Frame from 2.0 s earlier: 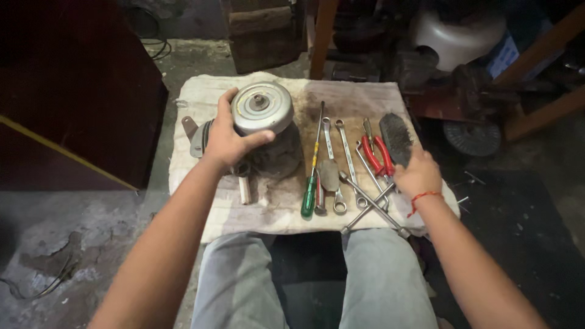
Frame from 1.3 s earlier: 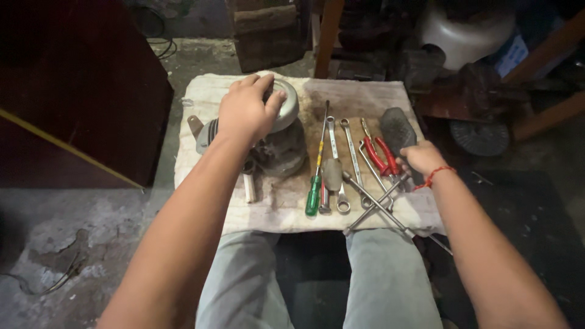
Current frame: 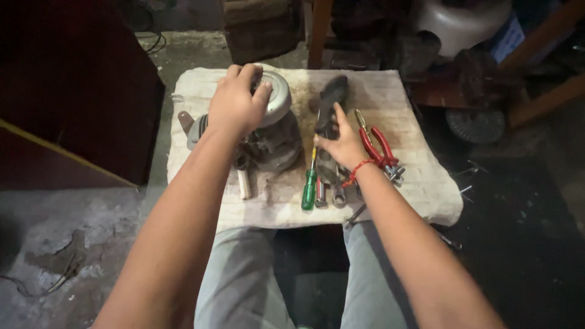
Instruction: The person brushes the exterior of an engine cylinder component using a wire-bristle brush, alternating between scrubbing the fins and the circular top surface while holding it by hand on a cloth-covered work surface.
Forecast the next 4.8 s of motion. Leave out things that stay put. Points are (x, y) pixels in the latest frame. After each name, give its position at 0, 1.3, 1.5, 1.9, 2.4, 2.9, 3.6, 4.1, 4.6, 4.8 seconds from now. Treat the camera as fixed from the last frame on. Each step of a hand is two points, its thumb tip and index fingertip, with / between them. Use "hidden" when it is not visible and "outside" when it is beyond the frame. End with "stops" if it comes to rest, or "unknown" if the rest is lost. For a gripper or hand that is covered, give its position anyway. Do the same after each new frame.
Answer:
dark wire brush: (330, 107) (303, 108) stops
flat grey stone: (327, 171) (327, 171) (326, 160) (354, 177) (352, 183) hidden hidden hidden hidden hidden
large steel ring spanner: (336, 181) (336, 181) (336, 181) (336, 181) (336, 181) (336, 181) (334, 122) stops
slim steel ring spanner: (344, 146) (344, 146) (344, 146) (344, 146) (344, 145) (339, 127) (339, 110) stops
short red and steel socket tool: (321, 190) (321, 190) (321, 190) (321, 190) (321, 190) (321, 190) (321, 190) (321, 183) (366, 118) (369, 117)
right hand: (316, 140)/(334, 104) (336, 154)/(341, 138) (321, 171)/(323, 144) (348, 176)/(362, 160) (352, 159)/(356, 158) (327, 155)/(336, 152) (341, 137)/(342, 135) (311, 179)/(328, 173) (368, 113)/(375, 103) (319, 150)/(335, 145)

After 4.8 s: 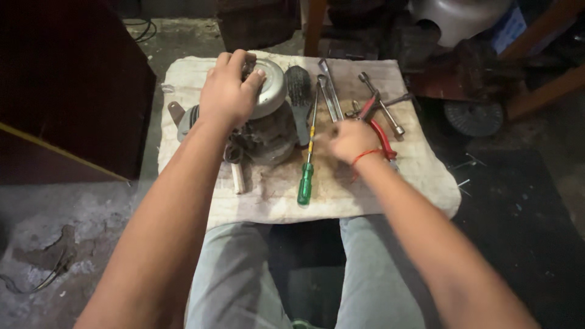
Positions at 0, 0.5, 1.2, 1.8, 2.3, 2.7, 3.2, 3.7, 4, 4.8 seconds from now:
dark wire brush: (299, 99) (299, 99) (299, 99) (302, 96) (304, 102) (312, 141) (302, 109) (338, 152) (353, 136) (326, 83)
green-handled screwdriver: (310, 154) (356, 134) (376, 108) (379, 127) stops
left hand: (261, 73)/(250, 60) (262, 74)/(252, 62) (263, 72)/(255, 58) (261, 73)/(251, 60) (260, 75)/(252, 63) (285, 89)/(259, 51) (280, 95)/(252, 55) (288, 93)/(260, 55) (286, 93)/(257, 55) (307, 98)/(320, 81)
right hand: (318, 141)/(334, 136) (353, 131)/(354, 135) (358, 131)/(358, 117) (302, 138)/(312, 114) (311, 131)/(313, 138) (318, 189)/(331, 161) (297, 151)/(317, 119) (353, 200)/(344, 161) (360, 193)/(358, 151) (313, 150)/(325, 105)

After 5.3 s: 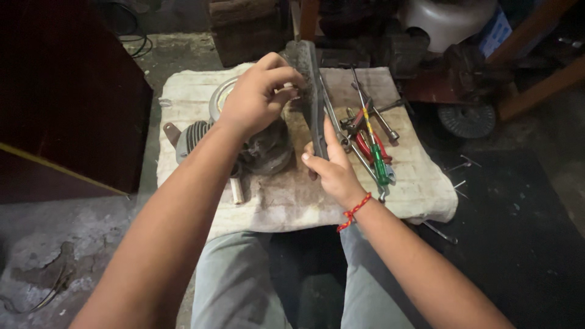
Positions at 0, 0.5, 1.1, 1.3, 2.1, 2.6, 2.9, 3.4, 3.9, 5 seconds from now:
dark wire brush: (312, 93) (313, 94) (328, 92) (332, 95) (312, 95) (306, 93) (292, 120) (287, 93) (292, 120) (285, 131)
left hand: (293, 94)/(302, 83) (290, 92)/(298, 83) (277, 71)/(273, 69) (278, 69)/(274, 68) (294, 101)/(303, 80) (273, 77)/(268, 68) (269, 76)/(250, 74) (271, 83)/(257, 75) (287, 102)/(268, 81) (262, 57)/(244, 64)
right hand: (306, 159)/(322, 113) (309, 158)/(324, 111) (316, 137)/(319, 127) (327, 137)/(328, 133) (314, 151)/(315, 125) (296, 135)/(311, 106) (303, 176)/(308, 127) (290, 145)/(302, 100) (288, 163)/(308, 123) (269, 188)/(301, 135)

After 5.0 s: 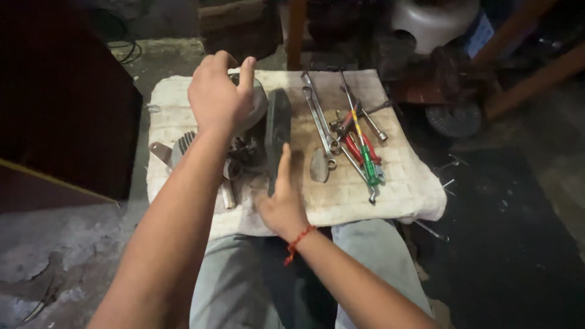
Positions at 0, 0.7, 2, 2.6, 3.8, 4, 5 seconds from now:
dark wire brush: (277, 133) (270, 134) (286, 152) (280, 144) (295, 124) (286, 151) (291, 134)
left hand: (251, 60)/(234, 67) (264, 62)/(237, 74) (262, 74)/(241, 73) (257, 72)/(237, 73) (258, 68)/(235, 72) (260, 68)/(235, 73) (269, 101)/(259, 86)
right hand: (262, 190)/(292, 137) (244, 199)/(282, 151) (302, 200)/(315, 179) (275, 181)/(293, 158) (287, 158)/(318, 129) (273, 188)/(308, 150) (288, 169)/(312, 136)

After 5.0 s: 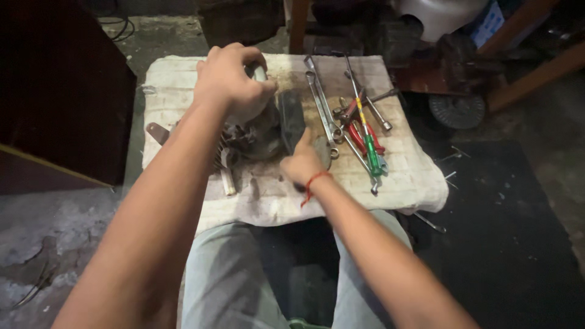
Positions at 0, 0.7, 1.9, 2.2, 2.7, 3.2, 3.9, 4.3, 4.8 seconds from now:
dark wire brush: (292, 123) (292, 118) (291, 115) (288, 104) (295, 137) (297, 144) (302, 124) (294, 101) (291, 111)
left hand: (273, 86)/(262, 71) (270, 58)/(246, 60) (265, 101)/(249, 50) (267, 103)/(251, 52) (270, 102)/(251, 47) (268, 103)/(253, 49) (266, 101)/(250, 51) (266, 103)/(248, 49) (267, 102)/(248, 46)
right hand: (287, 159)/(313, 126) (296, 155)/(313, 123) (287, 144)/(303, 120) (286, 123)/(300, 101) (290, 164)/(307, 136) (295, 177)/(311, 148) (304, 146)/(315, 125) (287, 122)/(306, 99) (287, 133)/(303, 108)

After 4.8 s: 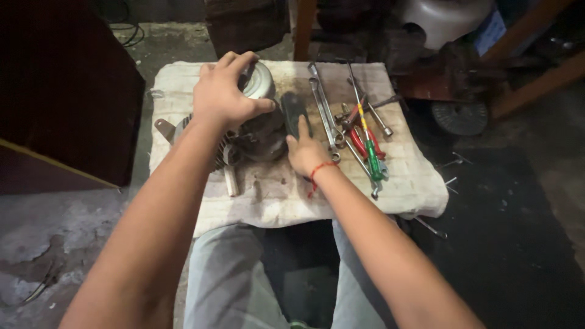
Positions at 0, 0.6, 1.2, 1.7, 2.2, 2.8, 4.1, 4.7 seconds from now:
dark wire brush: (293, 117) (297, 116) (310, 153) (251, 148) (286, 155) (276, 150) (279, 153) (274, 150)
left hand: (270, 108)/(253, 54) (268, 106)/(254, 55) (270, 103)/(252, 54) (267, 92)/(252, 57) (269, 95)/(251, 60) (266, 103)/(255, 62) stops
right hand: (289, 138)/(306, 114) (288, 138)/(308, 116) (313, 187)/(329, 139) (268, 178)/(287, 141) (310, 181)/(325, 149) (304, 173)/(318, 142) (309, 177)/(322, 145) (307, 166)/(319, 146)

